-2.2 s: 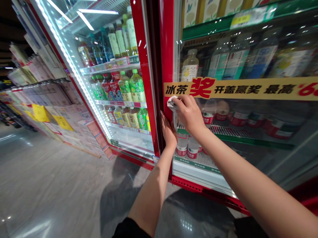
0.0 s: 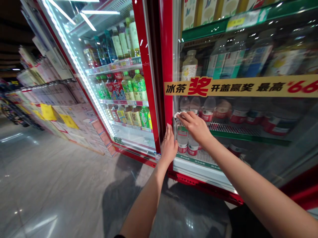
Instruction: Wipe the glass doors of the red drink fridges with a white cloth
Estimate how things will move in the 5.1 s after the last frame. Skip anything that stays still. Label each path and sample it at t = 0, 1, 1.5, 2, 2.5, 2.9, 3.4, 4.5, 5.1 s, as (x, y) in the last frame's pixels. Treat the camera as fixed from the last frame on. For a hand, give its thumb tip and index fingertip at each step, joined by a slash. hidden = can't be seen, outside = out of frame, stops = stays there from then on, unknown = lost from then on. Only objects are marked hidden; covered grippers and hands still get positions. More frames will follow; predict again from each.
white cloth: (178, 117) (182, 117) (187, 116) (190, 117) (192, 118) (191, 116) (194, 116) (203, 117) (212, 116)
left hand: (174, 141)/(171, 125) (174, 141)/(171, 125) (182, 136)/(180, 120) (179, 137)/(180, 121) (180, 136)/(180, 122) (180, 136)/(179, 122) (182, 136)/(179, 122) (200, 135)/(196, 121) (198, 135)/(196, 122)
right hand: (183, 122)/(175, 116) (186, 122)/(179, 116) (192, 122)/(183, 116) (195, 123)/(187, 116) (198, 124)/(190, 117) (197, 122)/(189, 115) (200, 122)/(191, 114) (211, 124)/(201, 116) (218, 122)/(209, 113)

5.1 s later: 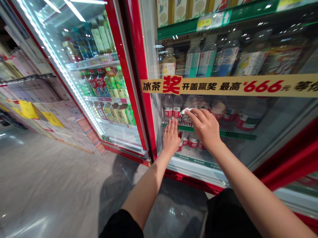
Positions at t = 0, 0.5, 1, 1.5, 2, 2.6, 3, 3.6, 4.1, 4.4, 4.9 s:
white cloth: (186, 114) (188, 115) (192, 115) (195, 113) (200, 112) (196, 114) (204, 114) (205, 115) (209, 113) (209, 121) (209, 120)
left hand: (178, 131)/(175, 119) (178, 132)/(175, 120) (180, 132)/(179, 120) (184, 132)/(183, 120) (185, 131)/(182, 121) (185, 131)/(181, 121) (185, 131)/(181, 119) (185, 131)/(181, 119) stops
right hand: (191, 119)/(183, 110) (191, 121)/(183, 114) (194, 122)/(189, 114) (198, 119)/(194, 112) (205, 119)/(199, 109) (201, 119)/(194, 111) (207, 119)/(203, 111) (209, 120)/(204, 114) (214, 119)/(209, 110) (212, 124)/(208, 119) (212, 124)/(208, 119)

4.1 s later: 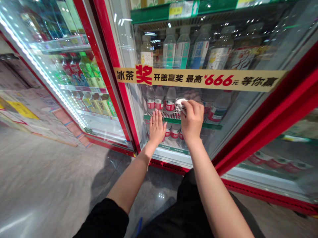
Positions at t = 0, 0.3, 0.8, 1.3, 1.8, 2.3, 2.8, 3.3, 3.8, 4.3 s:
white cloth: (180, 104) (181, 112) (181, 112) (177, 111) (178, 112) (184, 111) (186, 111) (183, 108) (187, 105) (190, 103)
left hand: (165, 123)/(159, 111) (166, 123)/(159, 111) (166, 123)/(159, 111) (165, 123)/(159, 112) (165, 123)/(160, 112) (174, 128)/(172, 115) (178, 129)/(178, 116) stops
right hand: (184, 110)/(180, 102) (184, 115)/(181, 110) (184, 115)/(180, 110) (181, 115)/(177, 111) (181, 116)/(177, 112) (189, 115)/(184, 111) (189, 116)/(185, 111) (187, 112)/(183, 107) (192, 110)/(187, 103) (195, 108)/(190, 100)

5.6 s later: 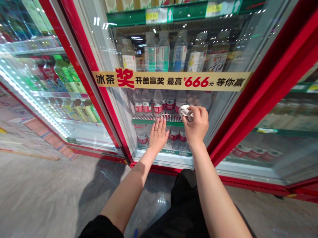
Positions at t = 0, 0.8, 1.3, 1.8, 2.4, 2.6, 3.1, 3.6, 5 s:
white cloth: (185, 111) (187, 103) (191, 103) (190, 103) (192, 103) (189, 111) (194, 112) (195, 107) (202, 107)
left hand: (167, 131)/(164, 120) (165, 132)/(164, 120) (166, 132)/(164, 120) (166, 132)/(164, 120) (168, 133)/(167, 120) (176, 132)/(178, 118) (181, 132)/(186, 119) stops
right hand: (187, 115)/(186, 108) (192, 109)/(188, 102) (195, 110)/(191, 101) (195, 110)/(190, 101) (196, 109)/(192, 101) (192, 114)/(188, 110) (198, 115)/(192, 110) (196, 114)/(196, 104) (205, 112)/(198, 105)

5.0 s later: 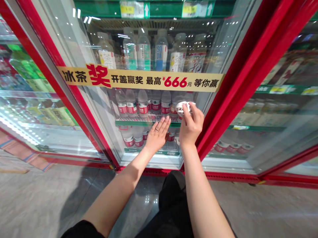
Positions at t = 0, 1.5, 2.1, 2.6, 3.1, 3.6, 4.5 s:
white cloth: (183, 108) (198, 107) (187, 108) (177, 109) (201, 111) (185, 112) (200, 116)
right hand: (186, 113)/(180, 105) (196, 120)/(202, 101) (188, 120)/(188, 102) (178, 120)/(175, 104) (199, 123)/(205, 106) (186, 123)/(186, 106) (205, 120)/(198, 114)

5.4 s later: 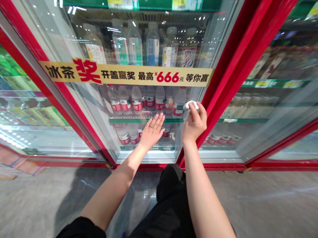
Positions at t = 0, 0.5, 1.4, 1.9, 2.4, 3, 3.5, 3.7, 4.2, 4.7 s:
white cloth: (190, 106) (191, 109) (187, 108) (192, 109) (192, 115) (194, 111) (191, 110) (197, 110) (191, 109) (185, 106)
left hand: (162, 130)/(164, 117) (162, 130)/(163, 117) (172, 126)/(174, 110) (187, 113)/(195, 108) (186, 123)/(194, 114) (189, 116)/(199, 112) (184, 115)/(196, 108) (193, 115)/(202, 108) (187, 114)/(196, 111) (183, 113)/(191, 108)
right hand: (193, 113)/(189, 104) (188, 119)/(189, 104) (188, 116)/(186, 107) (194, 115)/(197, 111) (207, 126)/(202, 119) (202, 126)/(201, 112) (205, 127)/(201, 115) (206, 126)/(202, 115) (206, 126)/(202, 115) (203, 126)/(201, 112)

